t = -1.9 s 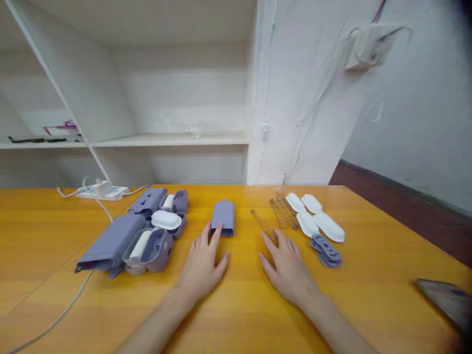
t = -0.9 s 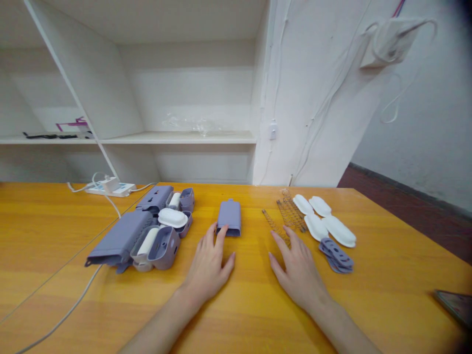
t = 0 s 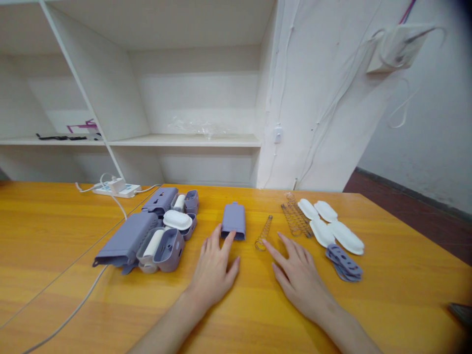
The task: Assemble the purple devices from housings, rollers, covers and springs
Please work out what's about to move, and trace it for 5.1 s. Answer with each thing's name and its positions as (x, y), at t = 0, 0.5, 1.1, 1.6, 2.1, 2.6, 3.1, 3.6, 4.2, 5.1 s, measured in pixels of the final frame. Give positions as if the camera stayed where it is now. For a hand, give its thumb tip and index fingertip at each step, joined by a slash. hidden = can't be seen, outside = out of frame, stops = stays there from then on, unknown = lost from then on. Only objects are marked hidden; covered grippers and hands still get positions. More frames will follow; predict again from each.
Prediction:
white roller: (153, 245) (153, 245) (153, 245) (153, 245) (153, 245) (153, 245) (153, 245) (153, 245) (152, 246) (260, 289)
translucent plastic cover: (150, 255) (150, 255) (150, 255) (150, 255) (150, 255) (150, 255) (150, 255) hidden hidden (259, 299)
left hand: (235, 257)/(236, 232) (236, 258)/(238, 232) (236, 257)/(238, 232) (236, 257)/(238, 233) (230, 250)/(227, 261) (234, 259)/(230, 271) (236, 259)/(232, 269) (201, 243)/(199, 225) (149, 256)/(168, 225) (253, 304)/(273, 274)
right hand: (280, 263)/(266, 243) (278, 264)/(272, 246) (278, 264)/(272, 245) (278, 263)/(273, 244) (285, 261)/(294, 282) (278, 261)/(286, 279) (277, 262)/(283, 277) stops

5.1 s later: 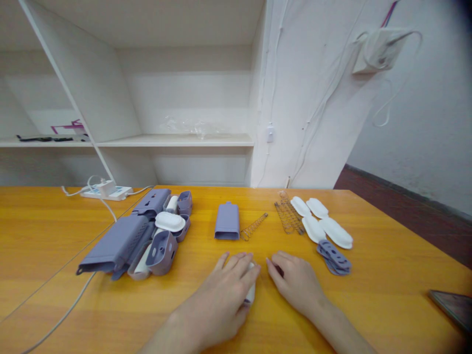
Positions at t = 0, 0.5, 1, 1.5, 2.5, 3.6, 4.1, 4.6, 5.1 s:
white roller: (250, 287) (237, 256) (232, 258) (241, 266) (246, 268) (231, 261) (229, 255) (229, 251) (229, 250)
translucent plastic cover: (250, 297) (240, 264) (236, 263) (244, 270) (248, 271) (264, 259) (269, 253) (269, 252) (270, 249)
left hand: (244, 302)/(264, 271) (239, 276)/(246, 251) (240, 276)/(237, 251) (251, 290)/(244, 248) (246, 286)/(253, 272) (236, 268)/(233, 259) (231, 261)/(230, 255) (229, 260)/(233, 250) (229, 259)/(232, 251)
right hand: (270, 260)/(273, 272) (270, 259)/(274, 273) (268, 260)/(273, 274) (262, 292)/(245, 257) (256, 293)/(252, 247) (256, 271)/(270, 244) (267, 257)/(274, 240) (279, 254)/(277, 254) (258, 276)/(265, 285)

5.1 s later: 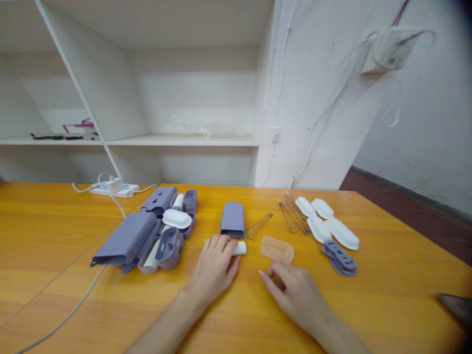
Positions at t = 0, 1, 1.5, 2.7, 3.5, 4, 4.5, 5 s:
purple plastic housing: (233, 219) (233, 219) (234, 227) (246, 241) (248, 239) (252, 239) (250, 239) (248, 238)
white roller: (236, 248) (255, 266) (255, 266) (261, 261) (261, 259) (259, 262) stops
left hand: (236, 256)/(239, 248) (229, 247)/(231, 233) (237, 253)/(234, 229) (245, 269)/(250, 245) (245, 265)/(252, 244) (249, 276)/(253, 244) (249, 275)/(251, 244) (252, 277)/(254, 242)
right hand: (265, 274)/(271, 283) (264, 277)/(259, 266) (265, 276)/(259, 266) (277, 264)/(266, 252) (272, 264)/(262, 253) (267, 267)/(263, 260) stops

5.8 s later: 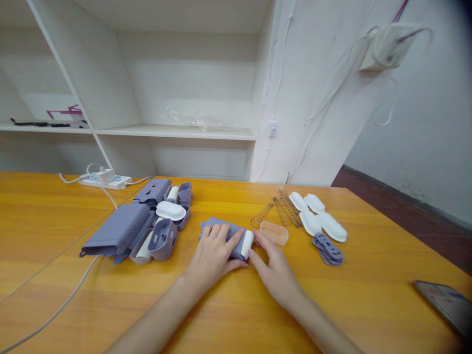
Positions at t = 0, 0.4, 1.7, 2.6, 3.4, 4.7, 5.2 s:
white roller: (247, 245) (242, 242) (242, 240) (243, 240) (244, 239) (243, 239) (250, 235)
translucent plastic cover: (274, 233) (274, 233) (274, 233) (278, 231) (257, 235) (244, 241) (251, 236)
left hand: (247, 264)/(244, 231) (238, 260)/(238, 232) (239, 259)/(238, 230) (240, 259)/(238, 229) (241, 259)/(239, 230) (239, 261)/(237, 230) (247, 259)/(250, 235)
right hand: (251, 249)/(250, 232) (237, 256)/(245, 230) (245, 249)/(240, 237) (275, 236)/(295, 223) (263, 248)/(255, 228) (254, 265)/(246, 233) (253, 255)/(249, 224)

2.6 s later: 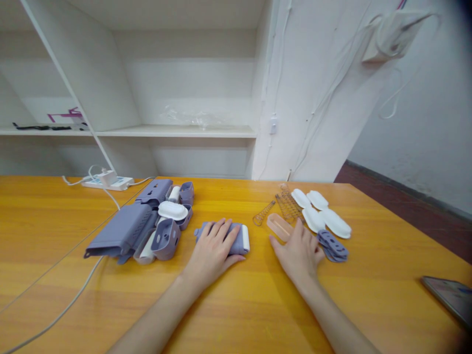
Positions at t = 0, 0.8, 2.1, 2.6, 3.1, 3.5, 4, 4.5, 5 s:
purple plastic housing: (223, 238) (223, 237) (222, 239) (229, 237) (231, 229) (243, 234) (238, 226) (237, 218) (241, 215)
white roller: (246, 238) (246, 238) (246, 237) (252, 233) (247, 221) (236, 211) (236, 206) (236, 200) (239, 196)
translucent plastic cover: (280, 228) (259, 234) (246, 239) (253, 234) (248, 222) (236, 211) (236, 206) (236, 199) (239, 195)
left hand: (243, 257)/(240, 228) (244, 257)/(241, 228) (242, 259)/(240, 228) (249, 257)/(253, 233) (234, 242)/(225, 226) (251, 260)/(249, 237) (226, 242)/(228, 240) (228, 240)/(233, 221) (231, 245)/(238, 227)
right hand: (278, 234)/(298, 220) (266, 246)/(257, 226) (257, 263)/(249, 231) (256, 253)/(251, 223) (259, 243)/(256, 237) (260, 242)/(257, 237) (251, 249)/(248, 251) (250, 253)/(245, 235) (254, 257)/(248, 224)

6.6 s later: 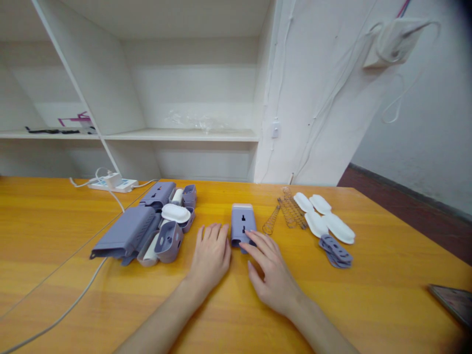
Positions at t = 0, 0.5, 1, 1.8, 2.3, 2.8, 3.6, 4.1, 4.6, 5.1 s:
purple plastic housing: (243, 225) (244, 226) (245, 225) (245, 228) (246, 228) (253, 235) (252, 241) (251, 244) stops
white roller: (242, 206) (244, 206) (245, 206) (248, 206) (247, 206) (241, 216) (232, 221) (231, 222) (228, 225) (227, 224)
translucent plastic cover: (242, 206) (244, 206) (245, 206) (248, 206) (247, 205) (240, 215) (231, 220) (230, 221) (227, 224) (226, 223)
white oval brush: (176, 213) (176, 213) (181, 211) (245, 216) (247, 223) (260, 232) (266, 226) (257, 234) stops
left hand: (225, 241)/(230, 227) (201, 218)/(195, 215) (194, 213)/(180, 196) (248, 224)/(244, 197) (247, 247)/(237, 207) (254, 275)/(257, 244) (256, 266)/(248, 241) (254, 263)/(248, 240) (252, 257)/(244, 240) (248, 255)/(240, 240)
right hand: (256, 265)/(240, 246) (257, 266)/(241, 247) (257, 267)/(242, 246) (259, 259)/(253, 231) (256, 253)/(253, 226) (259, 246)/(259, 236) (275, 227)/(270, 223) (268, 234)/(265, 227) (265, 238)/(263, 228) (263, 239)/(261, 227)

